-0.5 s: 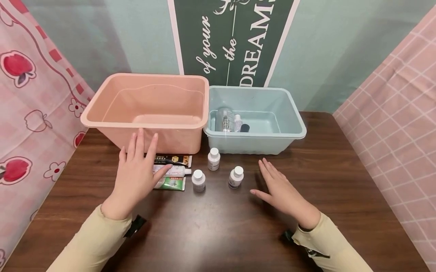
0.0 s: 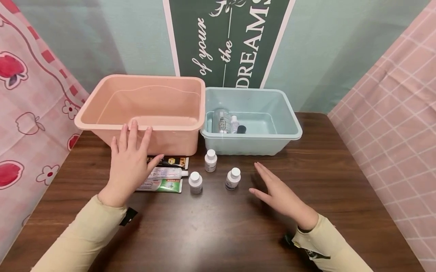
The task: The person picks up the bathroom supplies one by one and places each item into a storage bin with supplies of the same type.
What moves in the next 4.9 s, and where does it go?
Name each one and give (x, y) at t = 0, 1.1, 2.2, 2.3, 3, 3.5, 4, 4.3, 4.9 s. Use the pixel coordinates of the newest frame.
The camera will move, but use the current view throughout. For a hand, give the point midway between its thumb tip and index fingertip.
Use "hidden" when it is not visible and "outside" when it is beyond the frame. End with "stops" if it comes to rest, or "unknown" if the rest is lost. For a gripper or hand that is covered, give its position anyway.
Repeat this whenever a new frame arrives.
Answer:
right hand: (257, 178) (242, 176) (234, 178) (234, 179) (237, 172) (237, 172) (238, 171) (236, 173) (233, 178)

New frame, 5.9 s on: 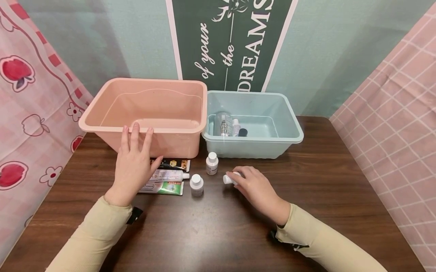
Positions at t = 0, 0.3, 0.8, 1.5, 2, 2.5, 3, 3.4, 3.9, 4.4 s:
right hand: (235, 182) (235, 180) (238, 180) (238, 178) (239, 179) (240, 177) (242, 177) (240, 176) (242, 175) (245, 175)

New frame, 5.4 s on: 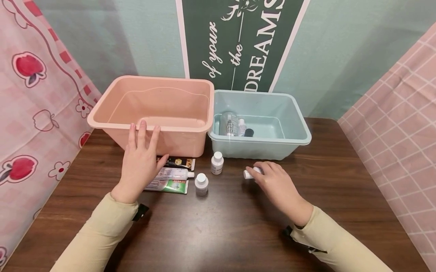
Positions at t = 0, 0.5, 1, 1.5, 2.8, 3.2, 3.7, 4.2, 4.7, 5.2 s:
small white plastic bottle with blue label: (253, 173) (258, 172) (263, 171) (268, 170) (276, 164) (277, 161) (280, 158) (284, 153) (288, 147) (288, 146)
right hand: (258, 174) (263, 174) (269, 174) (273, 174) (281, 168) (283, 166) (284, 162) (291, 157) (295, 151) (294, 151)

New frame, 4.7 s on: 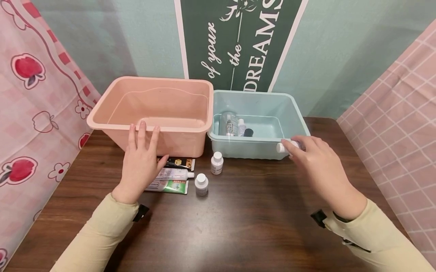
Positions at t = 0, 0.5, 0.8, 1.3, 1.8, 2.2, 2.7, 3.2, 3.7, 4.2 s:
small white plastic bottle with blue label: (287, 147) (288, 146) (285, 144) (284, 138) (282, 132) (281, 128) (281, 122) (279, 118) (277, 114) (275, 112)
right hand: (295, 151) (293, 151) (292, 149) (291, 143) (289, 135) (289, 130) (288, 124) (285, 121) (283, 116) (281, 114)

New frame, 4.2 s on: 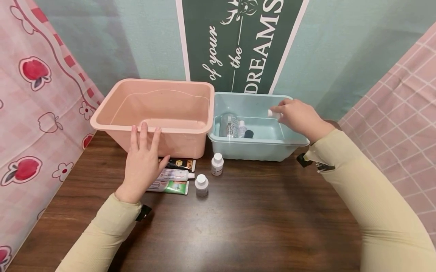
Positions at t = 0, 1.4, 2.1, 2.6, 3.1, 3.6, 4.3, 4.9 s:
small white plastic bottle with blue label: (275, 114) (269, 108) (267, 103) (267, 102) (266, 100) (266, 103) (263, 108) (264, 109)
right hand: (281, 115) (275, 108) (273, 104) (272, 102) (272, 101) (272, 103) (270, 108) (270, 109)

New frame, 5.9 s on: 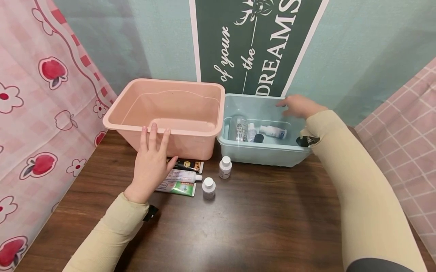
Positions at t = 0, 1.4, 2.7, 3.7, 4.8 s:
right hand: (286, 110) (287, 112) (285, 129) (292, 135) (291, 147)

